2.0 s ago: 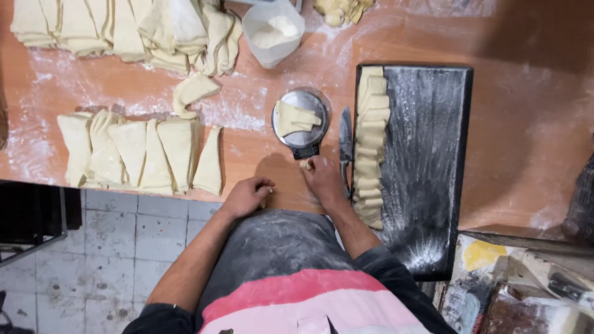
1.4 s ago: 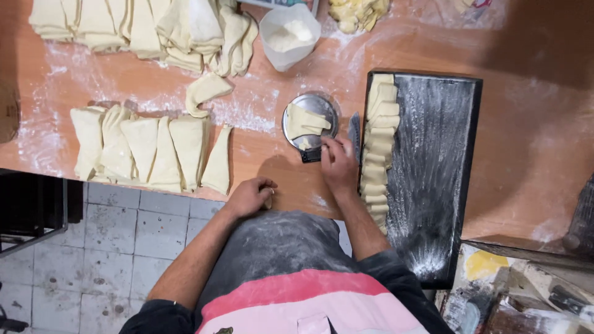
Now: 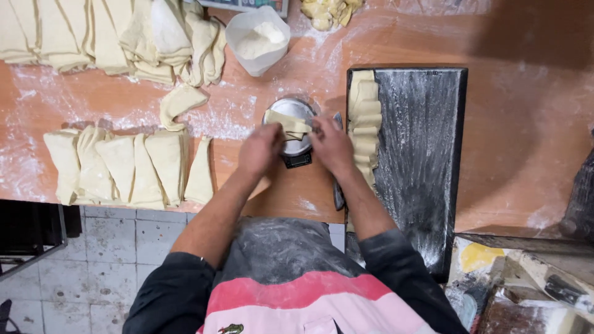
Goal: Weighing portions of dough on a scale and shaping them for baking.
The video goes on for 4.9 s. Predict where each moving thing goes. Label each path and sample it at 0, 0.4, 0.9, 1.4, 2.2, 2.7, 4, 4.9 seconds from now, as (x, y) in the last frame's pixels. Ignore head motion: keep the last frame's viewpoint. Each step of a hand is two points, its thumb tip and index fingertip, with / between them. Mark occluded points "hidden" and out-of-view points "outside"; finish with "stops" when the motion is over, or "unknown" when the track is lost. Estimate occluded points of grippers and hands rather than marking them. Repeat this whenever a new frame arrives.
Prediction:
dough triangle: (287, 123) (296, 128) (304, 141) (312, 160) (386, 249) (361, 243) hidden hidden
dough triangle: hidden hidden hidden hidden hidden hidden (198, 164) (267, 157)
left hand: (282, 140)/(279, 130) (283, 149)/(283, 125) (274, 132)/(275, 107) (305, 163)/(304, 152) (373, 238)/(384, 223) (231, 222)/(229, 214) (184, 204)/(197, 213) (235, 124)/(236, 133)
right hand: (313, 133)/(316, 121) (331, 140)/(339, 137) (340, 148)/(345, 142) (328, 168)/(329, 160) (376, 257)/(393, 256) (250, 209)/(253, 204) (212, 152)/(212, 146) (310, 169)/(318, 170)

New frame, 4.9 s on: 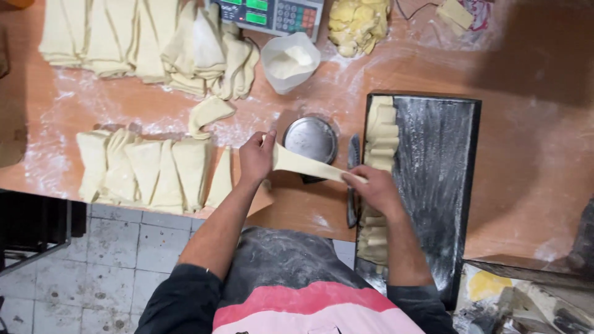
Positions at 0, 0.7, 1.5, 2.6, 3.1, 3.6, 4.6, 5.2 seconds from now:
dough triangle: (302, 164) (295, 147) stops
thin dough scrap: (267, 185) (258, 185) (262, 215) (282, 228) (286, 208) (263, 221) (288, 206) (263, 204)
left hand: (274, 133)/(272, 141) (257, 194)/(252, 174) (237, 236)/(238, 241) (269, 236)/(271, 237) (282, 216)/(286, 207) (265, 231)/(264, 222) (289, 205)/(287, 200) (271, 203)/(269, 198)
right hand: (342, 177)/(346, 179) (328, 172)/(333, 166) (257, 217)/(257, 209) (269, 250)/(275, 239) (288, 221)/(287, 209) (293, 151)/(298, 145) (292, 219)/(292, 198) (310, 158)/(316, 150)

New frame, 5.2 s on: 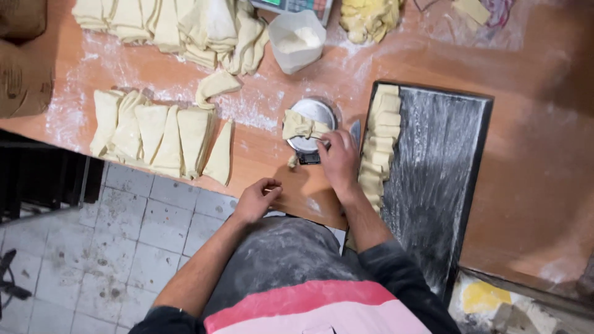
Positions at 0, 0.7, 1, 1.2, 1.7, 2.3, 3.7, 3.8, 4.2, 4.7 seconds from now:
thin dough scrap: (272, 189) (274, 178) (273, 184) (271, 193) (285, 195) (279, 200) (291, 204) (283, 202) (282, 192) (281, 180)
left hand: (277, 186)/(277, 182) (275, 175)/(275, 173) (277, 188)/(277, 187) (277, 191)/(271, 190) (282, 194)/(281, 194) (275, 199)/(276, 194) (290, 216)/(292, 215) (285, 199)/(289, 187) (273, 182)/(276, 179) (275, 170)/(274, 163)
right hand: (319, 143)/(325, 136) (277, 184)/(276, 175) (304, 153)/(306, 137) (315, 148)/(310, 133) (296, 197)/(295, 185) (318, 148)/(317, 140) (330, 171)/(333, 164) (324, 171)/(324, 160) (322, 158)/(321, 151) (355, 154)/(356, 146)

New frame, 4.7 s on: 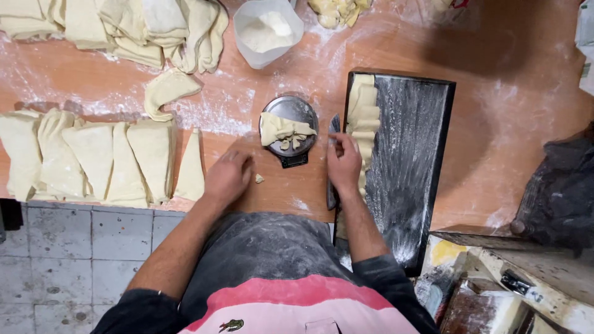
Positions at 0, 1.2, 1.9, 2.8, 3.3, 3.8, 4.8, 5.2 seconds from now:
dough triangle: (283, 128) (298, 130) (284, 130) (283, 123) (294, 127) (297, 128) (297, 149) (318, 200)
left hand: (249, 168)/(246, 160) (277, 138)/(278, 125) (281, 126)/(273, 119) (281, 139)/(280, 132) (297, 137)/(298, 125) (297, 159)/(303, 125) (271, 116)/(277, 120) (307, 146)/(301, 142)
right hand: (332, 144)/(332, 136) (281, 154)/(293, 143) (296, 133)/(295, 125) (290, 134)/(291, 128) (312, 140)/(313, 127) (321, 146)/(326, 137) (330, 177)/(328, 172) (350, 232)/(350, 228)

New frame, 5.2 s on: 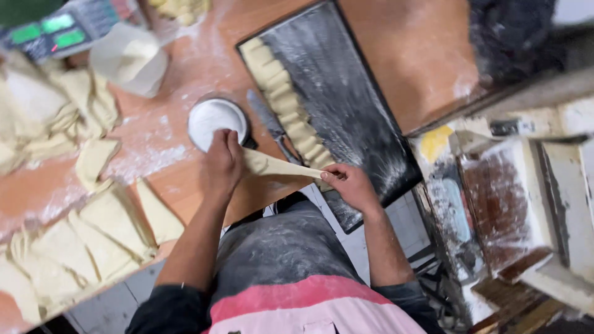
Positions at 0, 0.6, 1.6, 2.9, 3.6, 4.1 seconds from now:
dough triangle: (269, 165) (381, 171) (356, 153) (345, 194) hidden hidden
narrow dough triangle: (160, 215) (160, 215) (160, 215) (189, 213) (182, 212) (182, 212)
dough triangle: hidden hidden hidden (223, 167) (228, 195) (244, 124)
left hand: (232, 129)/(229, 130) (387, 156)/(375, 155) (305, 174)/(298, 162) (167, 235)/(180, 227) (219, 184)/(219, 180) (197, 120)/(190, 126)
right hand: (323, 173)/(324, 170) (365, 174)/(369, 172) (342, 160)/(349, 151) (236, 152)/(235, 151) (234, 207)/(235, 202) (289, 106)/(296, 104)

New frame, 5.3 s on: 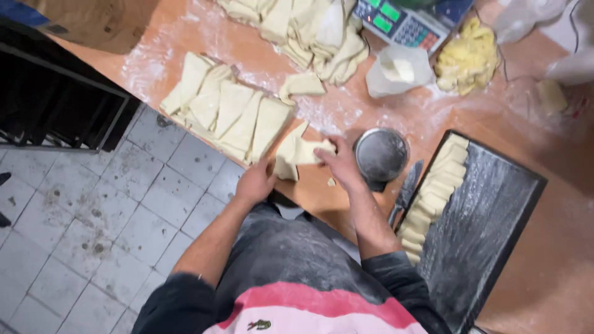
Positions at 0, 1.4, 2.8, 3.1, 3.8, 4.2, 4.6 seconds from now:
thin dough scrap: (331, 182) (331, 182) (349, 205) (362, 228) (384, 228) (390, 181) (389, 163)
dough triangle: (311, 151) (336, 171) stops
dough triangle: hidden (313, 198) (397, 164) stops
curved dough offcut: (301, 86) (301, 86) (301, 86) (301, 86) (301, 86) (301, 86) (315, 98)
left hand: (275, 175)/(268, 166) (327, 172)/(321, 167) (357, 210)/(353, 199) (306, 215)/(307, 207) (295, 210)/(296, 205) (314, 195)/(313, 191) (306, 104)/(296, 86)
right hand: (317, 148)/(325, 137) (313, 211)/(313, 209) (357, 206)/(351, 205) (364, 230)/(363, 226) (390, 226)/(389, 222) (390, 177)/(392, 170) (391, 221)/(391, 214)

